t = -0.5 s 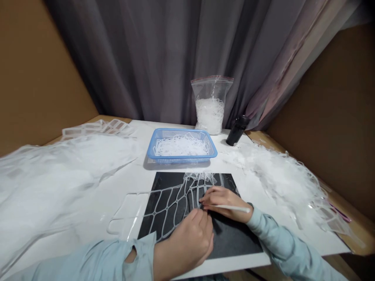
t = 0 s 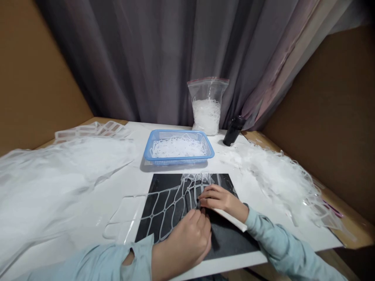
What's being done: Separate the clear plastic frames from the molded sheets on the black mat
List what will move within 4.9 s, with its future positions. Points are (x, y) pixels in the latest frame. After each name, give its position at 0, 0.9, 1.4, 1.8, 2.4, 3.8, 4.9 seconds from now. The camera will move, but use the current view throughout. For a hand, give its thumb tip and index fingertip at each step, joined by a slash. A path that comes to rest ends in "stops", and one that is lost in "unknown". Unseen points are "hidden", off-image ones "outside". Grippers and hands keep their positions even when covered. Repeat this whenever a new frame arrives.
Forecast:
white craft knife: (229, 218) (236, 179) (225, 188) (225, 187) (228, 223) (270, 153) (287, 157)
thin clear plastic lattice: (167, 208) (169, 207) (169, 207) (169, 208) (168, 209) (177, 210) (219, 182)
left hand: (212, 234)/(209, 220) (213, 236)/(211, 216) (213, 236)/(210, 213) (213, 235)/(210, 214) (212, 235)/(211, 219) (149, 264)/(161, 222) (220, 180)/(215, 175)
right hand: (204, 206)/(198, 208) (217, 180)/(215, 183) (209, 198)/(211, 201) (209, 198)/(211, 201) (210, 207)/(206, 211) (248, 147)/(246, 151) (269, 147)/(264, 151)

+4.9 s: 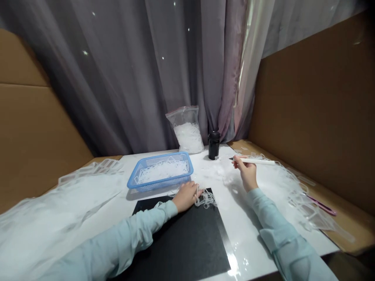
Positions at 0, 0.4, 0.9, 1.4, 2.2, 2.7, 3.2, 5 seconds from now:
white craft knife: (253, 161) (263, 163) (271, 166) (255, 169) (245, 170) (246, 172) (246, 172) (234, 179)
thin clear plastic lattice: (202, 198) (223, 176) (228, 176) hidden hidden hidden hidden hidden
translucent molded plastic sheet: hidden hidden hidden hidden hidden hidden (72, 169) (153, 182)
left hand: (202, 196)/(198, 192) (228, 165)/(226, 161) (221, 145)/(219, 143) (109, 169)/(108, 165) (50, 196)/(48, 194) (100, 216)/(103, 206) (63, 139)/(68, 142) (86, 101)/(110, 111)
right hand: (235, 155)/(235, 160) (247, 153)/(245, 159) (253, 153)/(251, 159) (237, 161)/(237, 165) (228, 167)/(230, 171) (228, 167)/(230, 172) (227, 167)/(229, 172) (220, 170)/(216, 173)

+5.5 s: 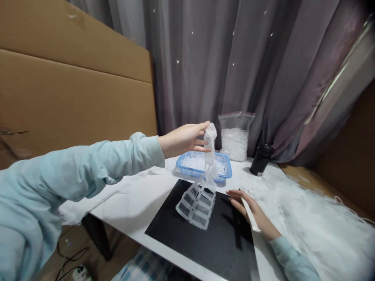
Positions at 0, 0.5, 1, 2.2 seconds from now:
white craft knife: (249, 212) (252, 206) (262, 208) (256, 162)
translucent molded plastic sheet: (205, 181) (205, 192) (211, 207) (193, 161)
left hand: (211, 122)/(216, 129) (226, 140)/(235, 153) (221, 188)/(221, 182) (196, 136)/(197, 132)
right hand: (231, 201)/(228, 194) (240, 192)/(227, 186) (239, 190)/(231, 187) (227, 133)/(229, 140)

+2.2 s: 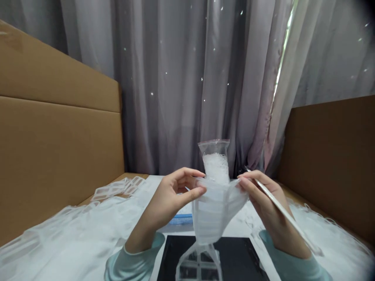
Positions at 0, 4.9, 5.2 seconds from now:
white craft knife: (281, 210) (292, 252) (319, 220)
translucent molded plastic sheet: (210, 222) (231, 277) (265, 248)
left hand: (207, 187)/(203, 178) outside/(99, 267) outside/(191, 271)
right hand: (238, 178)/(237, 182) (251, 222)/(241, 215) (273, 188)/(266, 186)

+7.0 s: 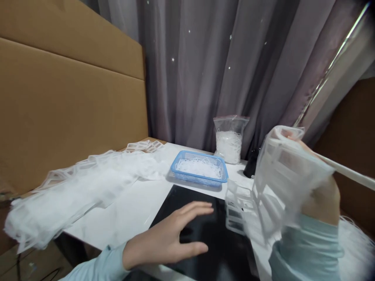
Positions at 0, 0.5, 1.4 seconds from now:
translucent molded plastic sheet: (244, 172) (252, 164) (196, 229)
left hand: (206, 257)/(214, 214) (227, 207)/(226, 199) (172, 272)/(181, 252)

